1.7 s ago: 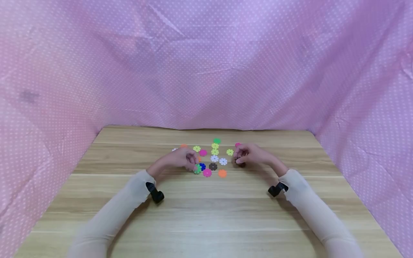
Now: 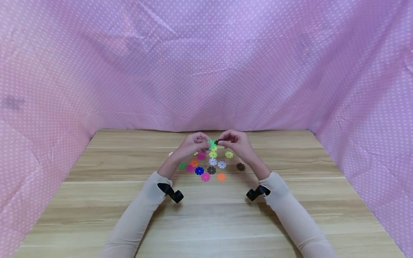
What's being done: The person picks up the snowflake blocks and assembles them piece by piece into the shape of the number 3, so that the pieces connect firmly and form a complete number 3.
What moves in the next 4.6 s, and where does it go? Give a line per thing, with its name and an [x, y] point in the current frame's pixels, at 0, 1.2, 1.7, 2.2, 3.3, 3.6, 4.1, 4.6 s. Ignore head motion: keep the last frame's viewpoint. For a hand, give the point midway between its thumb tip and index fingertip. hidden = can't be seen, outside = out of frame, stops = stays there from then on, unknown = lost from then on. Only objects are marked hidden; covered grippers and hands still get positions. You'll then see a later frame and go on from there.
brown snowflake block: [218, 142] [217, 143] [217, 143] [212, 143] stops
brown snowflake block: [241, 167] [241, 167] [241, 167] [241, 167] [240, 167] [239, 167] [233, 158] [221, 140]
right hand: [218, 141] [218, 143] [218, 144] [212, 144] [239, 169] [239, 169] [230, 159] [220, 139]

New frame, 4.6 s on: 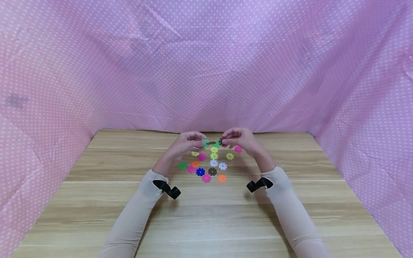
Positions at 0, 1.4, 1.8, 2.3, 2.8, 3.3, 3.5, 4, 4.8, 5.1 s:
green snowflake block: [205, 143] [204, 141] [204, 141] [205, 142] [205, 142] [203, 152] [200, 151] stops
brown snowflake block: [212, 143] [211, 140] [211, 140] [211, 141] [211, 141] [207, 147] [205, 146] stops
brown snowflake block: [223, 141] [217, 138] [217, 138] [218, 139] [216, 139] [212, 142] [209, 140] stops
right hand: [222, 140] [216, 136] [217, 138] [217, 138] [216, 138] [213, 142] [214, 145] [219, 169] [221, 179] [220, 173]

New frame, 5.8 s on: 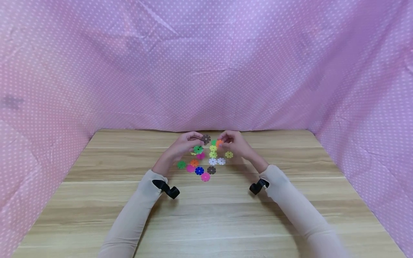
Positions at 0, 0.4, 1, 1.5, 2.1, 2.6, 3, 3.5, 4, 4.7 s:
orange snowflake block: [219, 143] [215, 137] [213, 138] [211, 140] [212, 140] [212, 141] [211, 140] [208, 139] stops
right hand: [217, 144] [214, 138] [212, 138] [209, 140] [210, 141] [210, 142] [210, 142] [213, 144] [226, 151] [227, 156]

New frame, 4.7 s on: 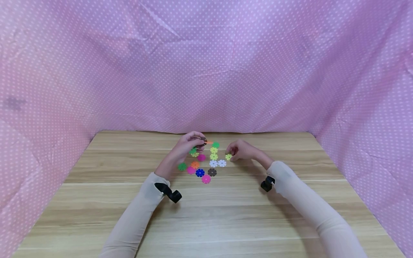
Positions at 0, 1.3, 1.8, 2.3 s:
yellow snowflake block: [228, 157] [219, 143] [217, 138] [216, 140]
right hand: [228, 158] [219, 142] [217, 136] [215, 138]

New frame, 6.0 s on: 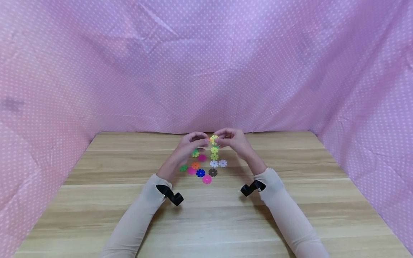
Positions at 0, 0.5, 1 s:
right hand: [213, 138] [217, 144] [223, 159]

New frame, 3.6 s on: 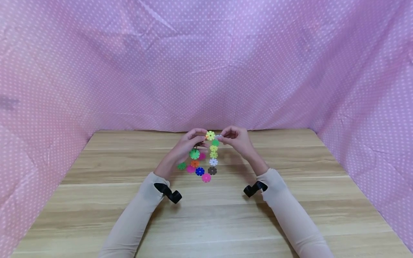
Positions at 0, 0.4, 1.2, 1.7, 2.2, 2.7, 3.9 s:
green snowflake block: [194, 154] [195, 164] [196, 165] [194, 165] [193, 164] [194, 164] [188, 160]
brown snowflake block: [196, 149] [195, 159] [196, 159] [194, 160] [193, 158] [194, 158] [188, 155]
brown snowflake block: [199, 145] [197, 152] [196, 152] [196, 153] [194, 152] [195, 152] [189, 149]
orange snowflake block: [205, 138] [202, 147] [201, 147] [201, 147] [199, 148] [200, 147] [193, 144]
yellow snowflake block: [210, 135] [206, 141] [206, 141] [206, 141] [204, 140] [205, 140] [198, 137]
white snowflake block: [219, 137] [213, 142] [213, 142] [213, 142] [212, 142] [212, 141] [205, 138]
right hand: [218, 137] [213, 141] [213, 142] [213, 143] [212, 142] [211, 142] [211, 162]

